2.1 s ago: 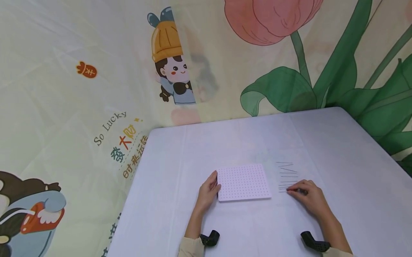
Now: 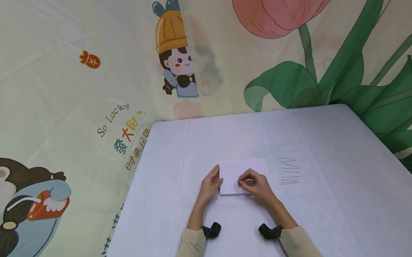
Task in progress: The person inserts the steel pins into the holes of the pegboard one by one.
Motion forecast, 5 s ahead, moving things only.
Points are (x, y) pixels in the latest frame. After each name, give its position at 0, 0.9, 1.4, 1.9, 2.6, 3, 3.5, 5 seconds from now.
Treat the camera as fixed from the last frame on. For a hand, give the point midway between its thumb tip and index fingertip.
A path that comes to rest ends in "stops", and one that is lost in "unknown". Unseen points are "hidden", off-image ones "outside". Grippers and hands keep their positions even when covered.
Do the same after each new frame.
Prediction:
steel pin: (239, 185) (230, 190) stops
right hand: (240, 183) (230, 189) (230, 190) (231, 186) (233, 186) (273, 179) (289, 183) (288, 186)

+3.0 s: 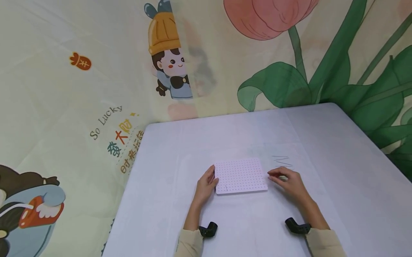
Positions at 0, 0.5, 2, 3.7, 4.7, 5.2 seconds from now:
steel pin: (282, 181) (282, 181) (281, 184) hidden (225, 185) (225, 186)
right hand: (267, 177) (282, 180) (281, 184) unknown

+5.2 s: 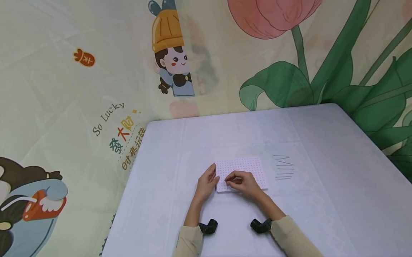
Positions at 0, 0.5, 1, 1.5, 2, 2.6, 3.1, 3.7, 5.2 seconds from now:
steel pin: (283, 179) (283, 179) (283, 179) (283, 179) (283, 179) (283, 179) (282, 180) (282, 181) (262, 176)
right hand: (226, 182) (225, 183) (226, 182) (233, 177) (277, 174) (284, 178) (283, 181) (282, 183) (261, 171)

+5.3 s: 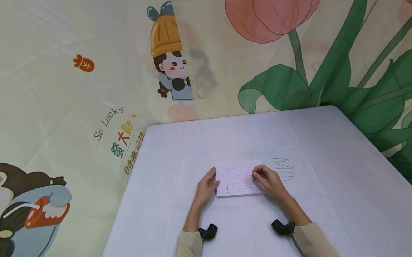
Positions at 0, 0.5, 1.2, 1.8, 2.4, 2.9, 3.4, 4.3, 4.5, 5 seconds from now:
steel pin: (253, 179) (227, 182) stops
right hand: (253, 174) (228, 180) (225, 183) (225, 184) (226, 181) (244, 175) (284, 178) (282, 181) stops

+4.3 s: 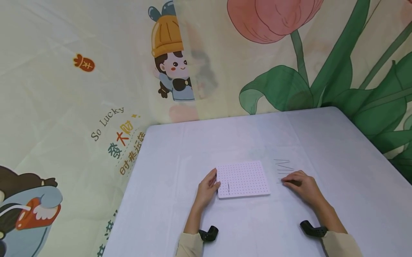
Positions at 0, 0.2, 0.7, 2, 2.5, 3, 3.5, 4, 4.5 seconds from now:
steel pin: (283, 183) (282, 183) (282, 183) (259, 179) (231, 181) stops
right hand: (283, 183) (284, 183) (283, 184) (259, 173) (233, 176) (228, 180) (226, 182) (227, 183) (232, 178)

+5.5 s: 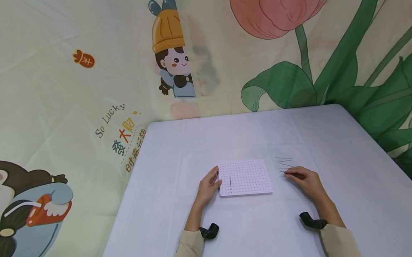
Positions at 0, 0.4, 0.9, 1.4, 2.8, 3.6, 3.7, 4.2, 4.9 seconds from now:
steel pin: (286, 176) (285, 177) (285, 178) (283, 170) (229, 177) stops
right hand: (286, 175) (285, 176) (286, 178) (285, 171) (229, 175) (228, 178) (228, 178) (228, 177) (266, 164)

